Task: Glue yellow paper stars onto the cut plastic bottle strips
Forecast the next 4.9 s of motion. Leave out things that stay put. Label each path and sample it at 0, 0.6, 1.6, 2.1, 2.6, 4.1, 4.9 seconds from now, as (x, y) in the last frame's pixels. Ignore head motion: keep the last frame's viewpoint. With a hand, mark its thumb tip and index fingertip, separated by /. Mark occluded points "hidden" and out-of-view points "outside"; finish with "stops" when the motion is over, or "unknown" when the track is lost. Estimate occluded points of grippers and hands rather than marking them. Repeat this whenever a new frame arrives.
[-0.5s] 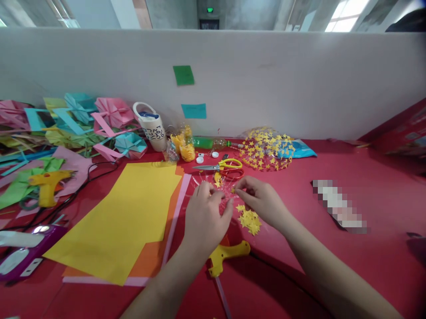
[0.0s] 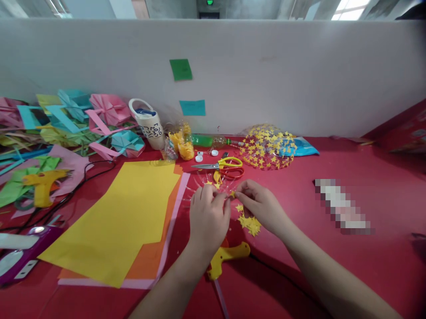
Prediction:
yellow paper star: (232, 194) (234, 200) (235, 203) (232, 200) (227, 193) stops
left hand: (227, 199)/(226, 198) (229, 202)/(232, 202) (231, 204)/(233, 208) (227, 202)/(230, 204) (225, 201)/(225, 196) (224, 206)/(230, 197) (222, 204)/(227, 194)
right hand: (237, 193)/(239, 197) (236, 197)/(238, 202) (238, 198)/(238, 201) (237, 198)/(234, 203) (243, 191)/(240, 191) (230, 199)/(231, 200) (230, 199)/(230, 201)

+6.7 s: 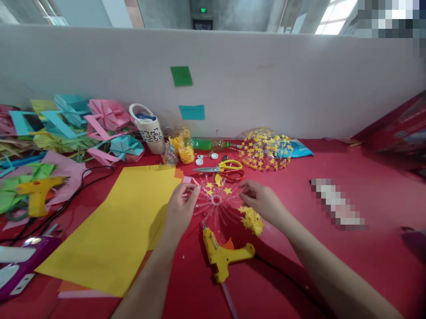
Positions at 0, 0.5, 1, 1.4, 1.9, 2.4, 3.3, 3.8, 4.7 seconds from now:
clear plastic bottle top cut into strips: (216, 199) (216, 200) (213, 202) (216, 199) (218, 199) (222, 193) (228, 183) (217, 186) (219, 185)
yellow paper star: (228, 191) (228, 191) (228, 191) (228, 191) (229, 190) (235, 177) (251, 165) (235, 169) hidden
left hand: (198, 188)/(198, 190) (190, 187)/(190, 188) (192, 192)/(194, 191) (187, 197)/(188, 196) (206, 204)/(207, 198) (214, 199)/(214, 193) (235, 192)/(229, 177) (225, 192)/(220, 181) (227, 191)/(221, 179)
right hand: (243, 195)/(240, 190) (235, 209)/(230, 211) (222, 198)/(217, 193) (239, 208)/(242, 207) (239, 202)/(236, 195) (234, 184)/(235, 185) (247, 170)/(246, 176) (265, 166)/(261, 163) (233, 193)/(228, 192)

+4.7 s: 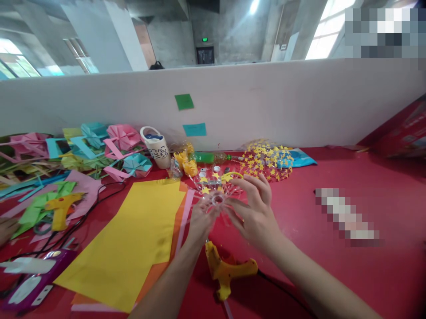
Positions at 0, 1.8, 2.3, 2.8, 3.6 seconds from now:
right hand: (230, 205)/(226, 205) (252, 205)/(249, 203) (243, 207)/(240, 202) stops

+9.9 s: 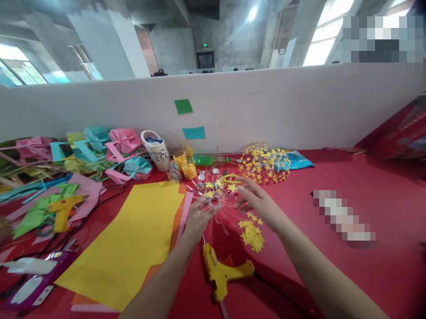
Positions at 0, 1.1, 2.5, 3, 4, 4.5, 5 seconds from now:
clear plastic bottle top cut into strips: (216, 200) (213, 211) stops
yellow hot glue gun: (222, 272) (222, 272) (222, 272) (222, 272) (256, 238) stops
yellow paper star: (232, 188) (222, 197) hidden hidden hidden hidden hidden
yellow paper star: hidden hidden (249, 217) (233, 233) (207, 215) stops
left hand: (221, 206)/(217, 197) (195, 214)/(195, 194) (234, 231)/(238, 227) (228, 233)/(229, 241) (205, 218)/(206, 222) (205, 221)/(208, 225) (206, 221)/(208, 226)
right hand: (238, 186)/(235, 181) (230, 198)/(231, 198) (250, 220)/(251, 225) (241, 239)/(240, 245) (242, 248)/(241, 251) (242, 247)/(247, 263) (242, 247)/(246, 259)

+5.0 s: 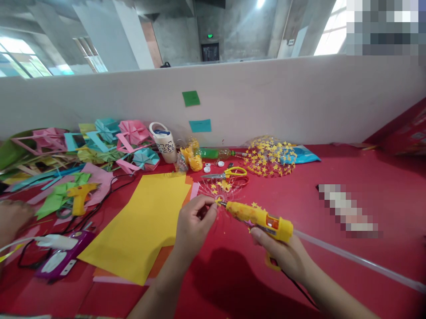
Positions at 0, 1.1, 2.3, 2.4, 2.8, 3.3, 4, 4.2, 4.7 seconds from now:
yellow hot glue gun: (263, 221) (236, 256) (228, 249) stops
yellow paper star: (218, 201) (205, 195) hidden hidden (233, 188) (227, 190) stops
left hand: (215, 205)/(217, 210) (203, 199)/(204, 204) (226, 201)/(225, 193) (228, 204)/(223, 191) (231, 207)/(223, 189) (233, 207)/(225, 191) stops
right hand: (250, 228)/(253, 240) (243, 261)/(240, 258) (243, 196)/(240, 198) (242, 192)/(240, 195) (237, 192)/(236, 194) (231, 190)/(233, 193) (232, 191)/(233, 192) (233, 191)/(232, 191) (234, 196)/(228, 193)

